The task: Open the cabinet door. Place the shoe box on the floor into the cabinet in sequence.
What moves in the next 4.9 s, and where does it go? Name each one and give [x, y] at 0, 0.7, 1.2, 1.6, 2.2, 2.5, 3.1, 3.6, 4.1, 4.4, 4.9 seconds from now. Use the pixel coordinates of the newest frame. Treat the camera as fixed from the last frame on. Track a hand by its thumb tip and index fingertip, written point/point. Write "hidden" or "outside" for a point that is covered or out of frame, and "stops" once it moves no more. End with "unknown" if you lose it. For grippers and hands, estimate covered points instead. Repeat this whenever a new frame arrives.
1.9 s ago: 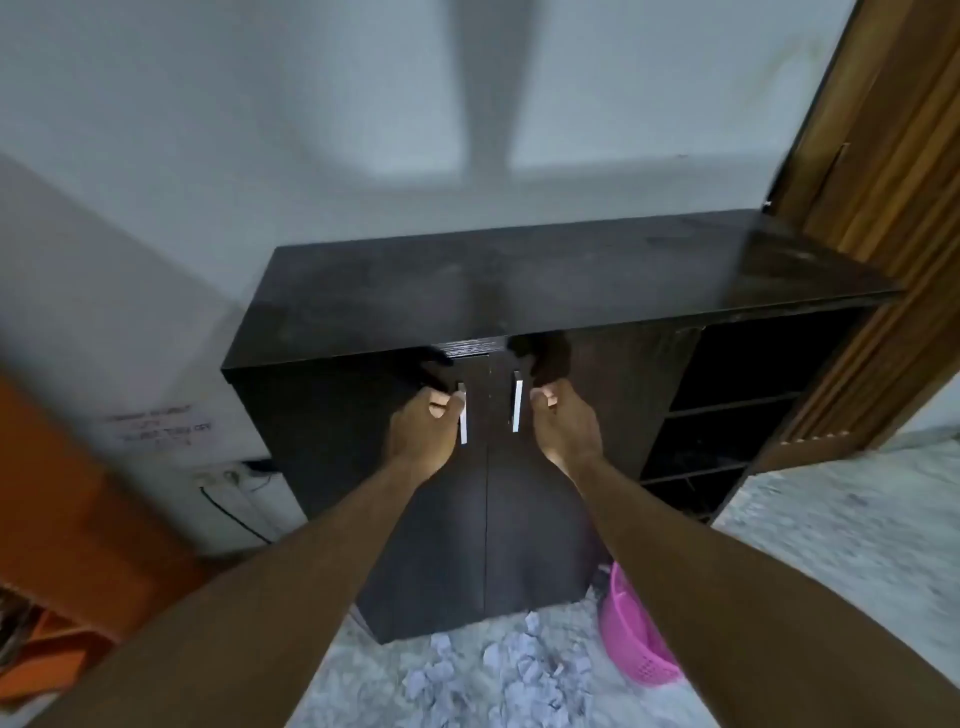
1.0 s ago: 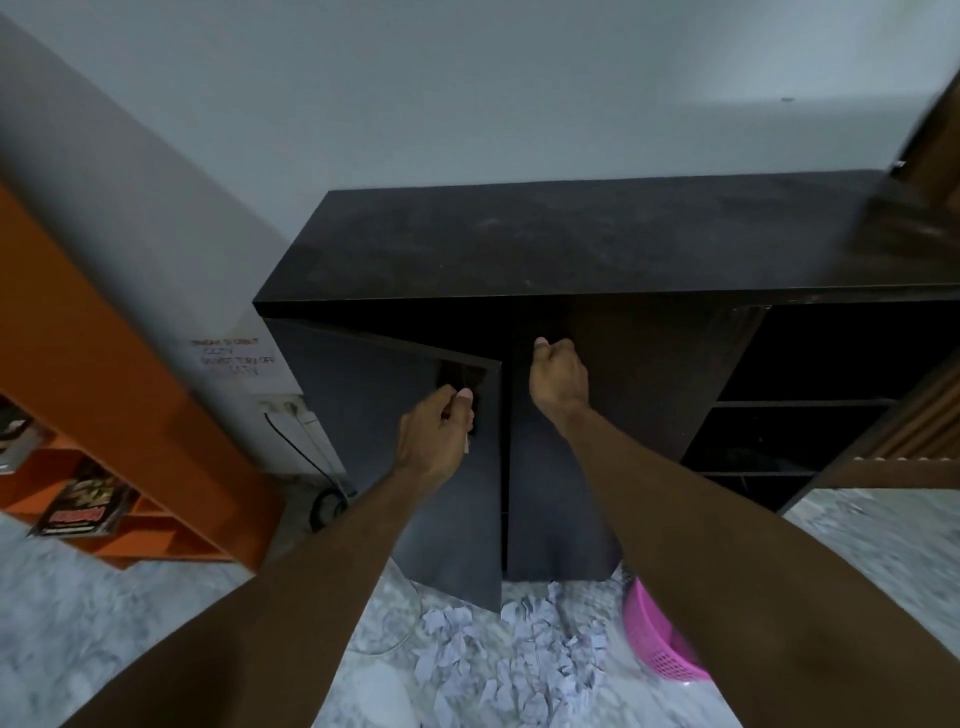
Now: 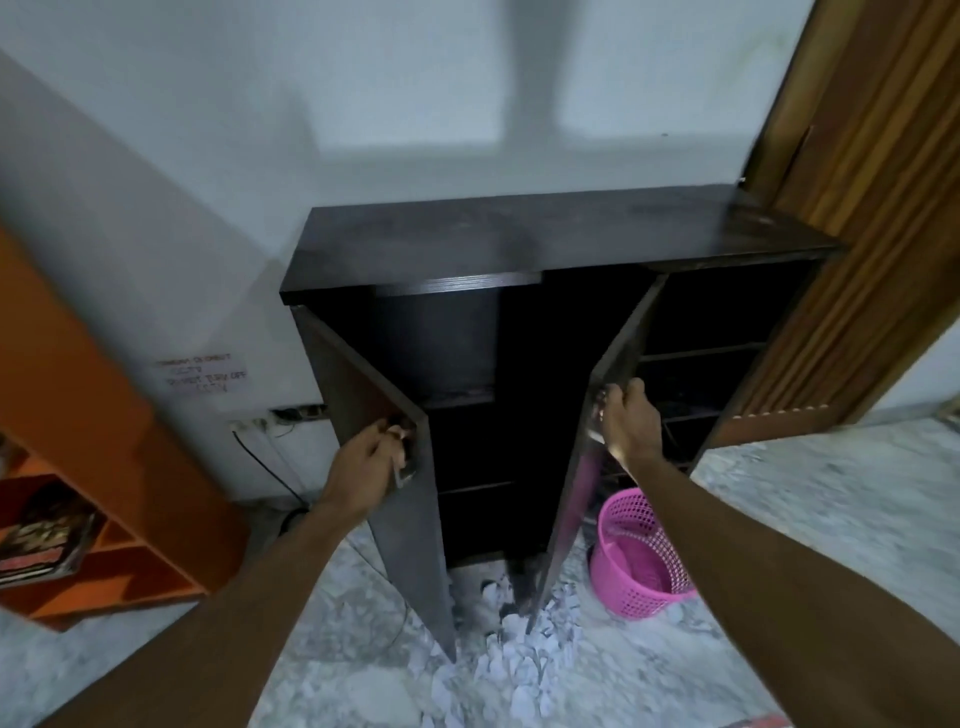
dark cabinet door (left-hinged): [393, 473] [330, 493] [365, 601] stops
dark cabinet door (right-hinged): [597, 435] [661, 476] [613, 543] stops
black Foamies shoe box: hidden hidden hidden outside outside outside outside [549, 721] [490, 611] [458, 577] [440, 565]
left hand: [397, 430]/[408, 449] [269, 483]/[287, 495] [419, 551]/[428, 535] [602, 618]/[611, 605] outside outside outside [537, 648]/[534, 648] [459, 568]/[457, 561] [425, 549]/[417, 548] [414, 542]/[400, 545]
right hand: [615, 388]/[613, 402] [760, 430]/[776, 456] [766, 552]/[766, 545] outside outside outside outside outside [543, 613]/[544, 618] [501, 558]/[504, 565] [477, 534]/[480, 541]

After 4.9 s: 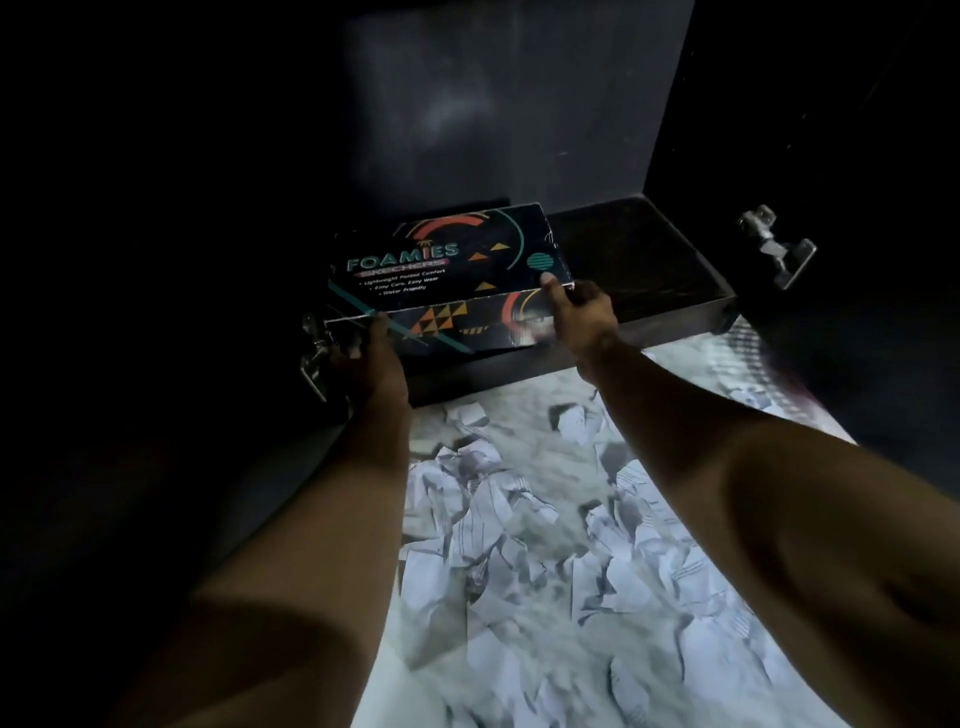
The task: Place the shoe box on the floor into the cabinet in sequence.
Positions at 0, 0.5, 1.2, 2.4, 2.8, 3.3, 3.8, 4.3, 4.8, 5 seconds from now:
black Foamies shoe box: [442, 282] [478, 251] stops
tan shoe box with diamond logo: hidden hidden hidden outside [691, 283] [458, 212] [437, 208] [495, 246] stops
left hand: [374, 310]/[346, 336] [445, 356]/[435, 362] outside outside/[900, 524] [526, 258]/[502, 271] [353, 222]/[319, 253] [347, 236]/[299, 260] [572, 295]/[563, 316] outside outside
right hand: [539, 273]/[546, 299] [594, 293]/[587, 310] outside outside [826, 338]/[845, 336] [557, 204]/[580, 212] [541, 195]/[552, 211] [730, 326]/[729, 314] outside unknown

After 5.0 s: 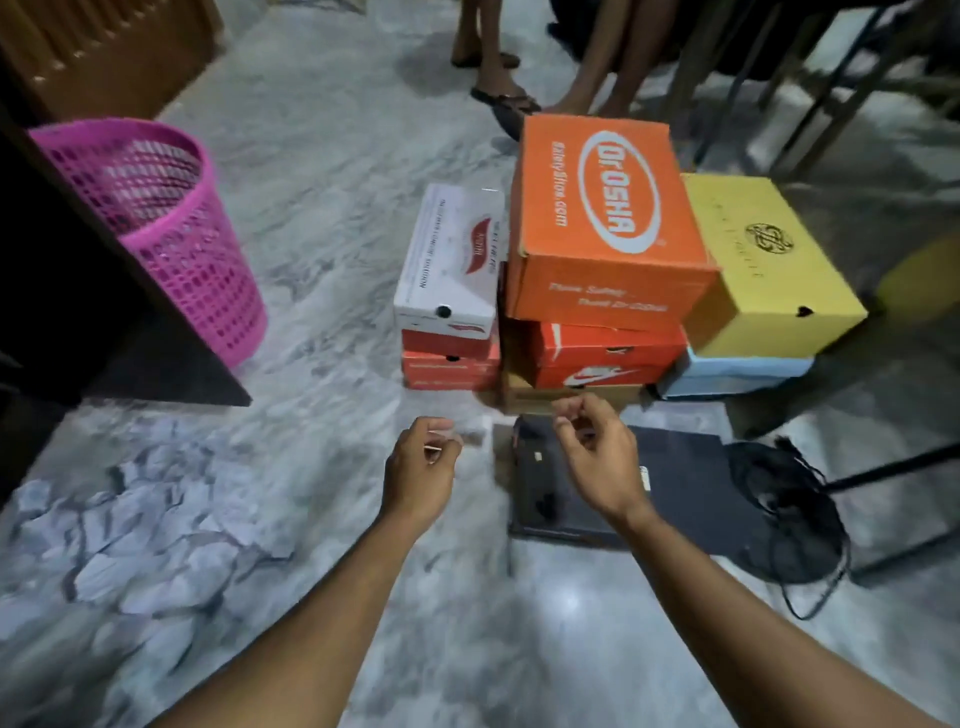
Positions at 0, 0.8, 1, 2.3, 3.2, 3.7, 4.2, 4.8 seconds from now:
dark Onitsuka Tiger shoe box: [630, 483] [536, 465] [414, 454] outside outside stops
white Skechers ArchFit shoe box: [453, 258] [453, 258] [453, 258] [453, 258] [453, 258] [453, 252] [417, 306] [316, 506]
left hand: [453, 438]/[453, 429] [449, 477]/[425, 449] [303, 473]/[280, 446] unknown
right hand: [562, 421]/[557, 417] [623, 486]/[652, 484] [513, 467]/[540, 458] outside [58, 440]/[47, 449] [442, 295]/[478, 277] [434, 293]/[475, 306] [302, 410]/[331, 402]

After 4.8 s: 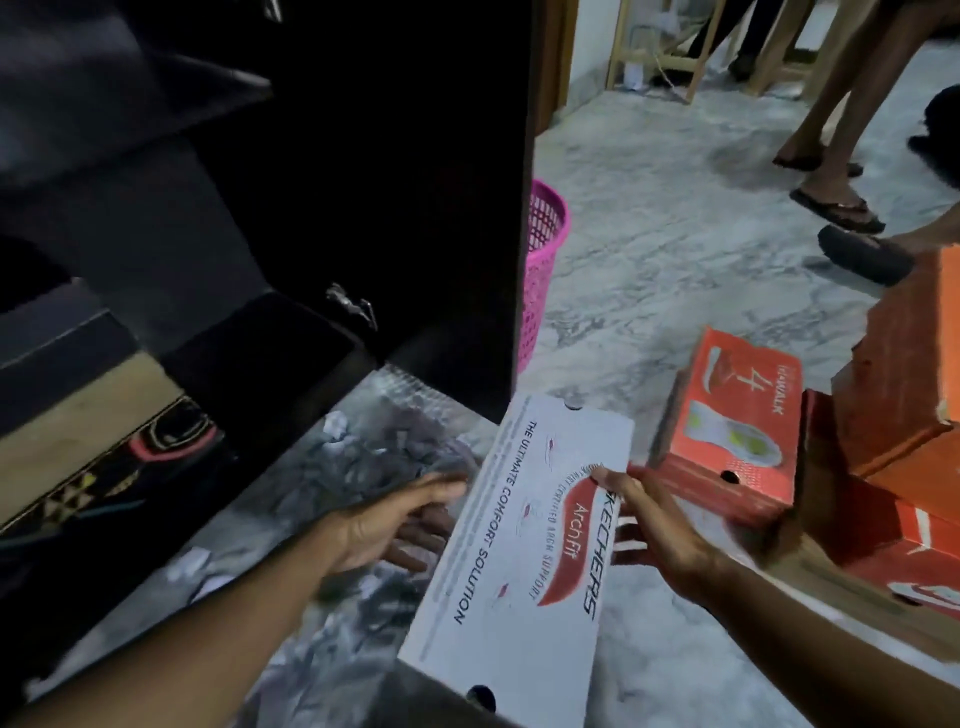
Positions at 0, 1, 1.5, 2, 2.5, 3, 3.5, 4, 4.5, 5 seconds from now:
white Skechers ArchFit shoe box: [528, 555] [267, 367] [224, 344] [263, 394] stops
red-orange GoWalk 4 shoe box: [735, 420] [735, 420] [735, 420] [735, 420] [735, 420] [709, 414] [645, 455] [568, 551] [375, 482] [240, 324]
left hand: [465, 490]/[471, 485] [244, 378]/[255, 409] [226, 389]/[224, 406] [337, 416]/[333, 432] [638, 451]/[634, 450] [712, 446]/[678, 441] [609, 468]/[607, 468] [512, 473]/[519, 487] [286, 418]/[306, 428] [171, 333]/[196, 358]
right hand: [597, 475]/[603, 471] [292, 370]/[319, 386] [243, 344]/[300, 350] [373, 415]/[374, 418] [729, 447]/[745, 439] [741, 442]/[764, 452] [745, 437]/[763, 461] [660, 458]/[662, 456] [419, 442]/[431, 407] [289, 334]/[311, 349]

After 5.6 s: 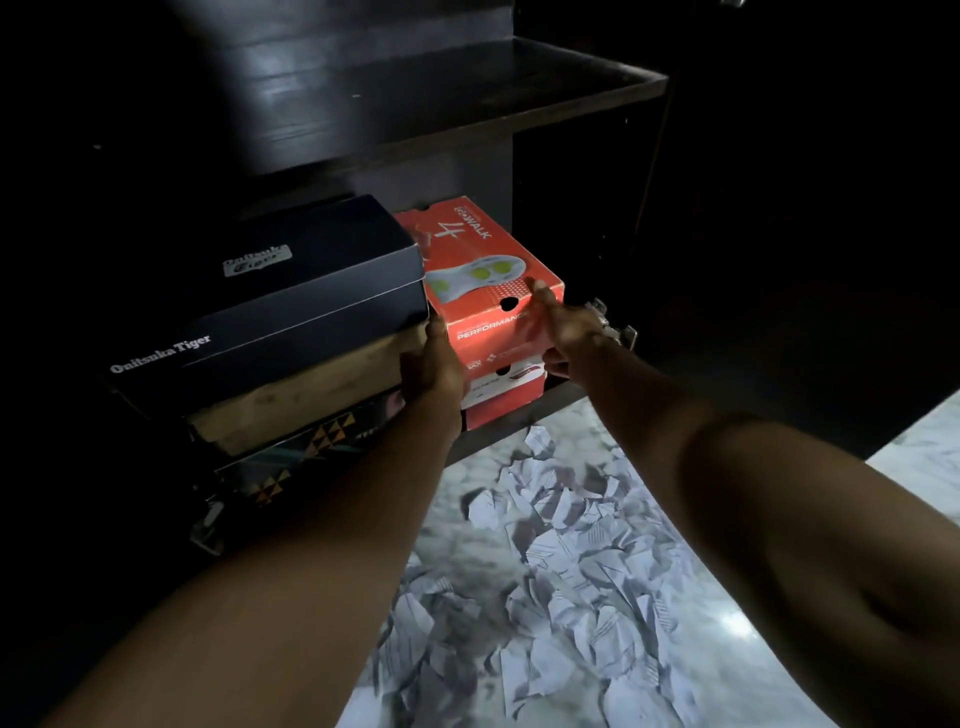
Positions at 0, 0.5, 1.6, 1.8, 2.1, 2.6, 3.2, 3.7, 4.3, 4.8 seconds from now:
red-orange GoWalk 4 shoe box: [480, 278] [494, 319] stops
left hand: [427, 307]/[444, 356] [659, 417]/[682, 431] outside outside outside outside outside outside outside [396, 110]/[370, 89]
right hand: [537, 283]/[532, 329] [784, 494]/[767, 504] unknown

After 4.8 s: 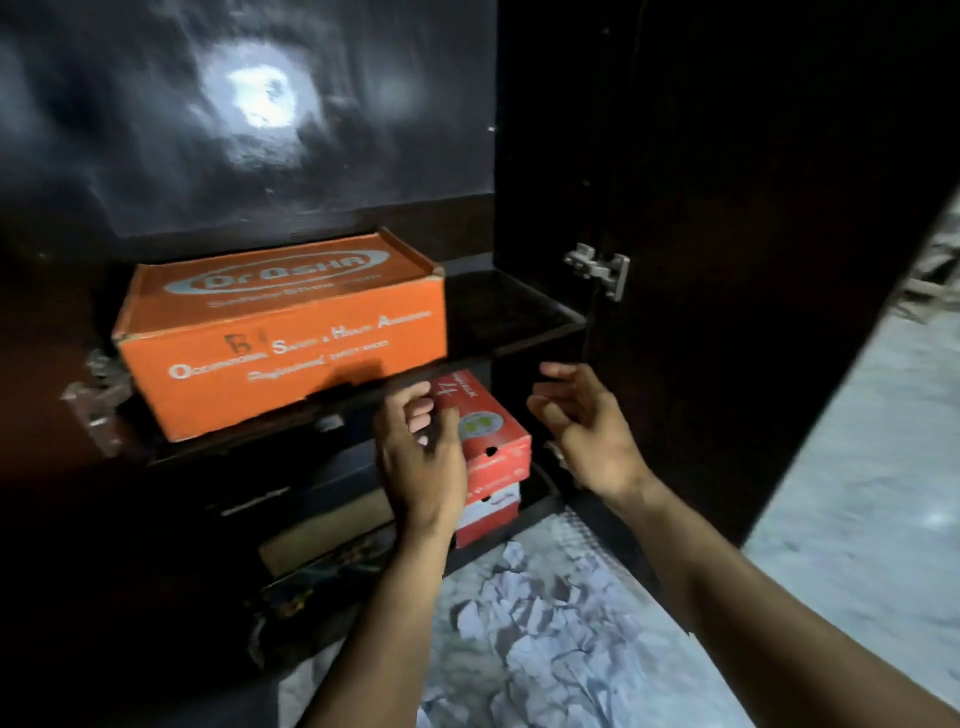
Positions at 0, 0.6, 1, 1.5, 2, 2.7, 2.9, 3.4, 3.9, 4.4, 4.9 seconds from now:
red Nike shoe box: outside outside outside outside outside [672, 616] [583, 452] [321, 150] [233, 206] [237, 224] [237, 224]
left hand: [447, 407]/[432, 388] outside outside outside outside [570, 501]/[557, 450] [439, 370]/[423, 329] [222, 155]/[155, 216] [174, 223]/[54, 269] [261, 257]/[195, 247] [727, 467]/[711, 443]
right hand: [538, 405]/[539, 375] outside outside outside outside [747, 537]/[727, 475] [765, 408]/[717, 397] [512, 276]/[506, 253] [386, 206]/[408, 209] [446, 249]/[466, 225] [761, 494]/[759, 471]

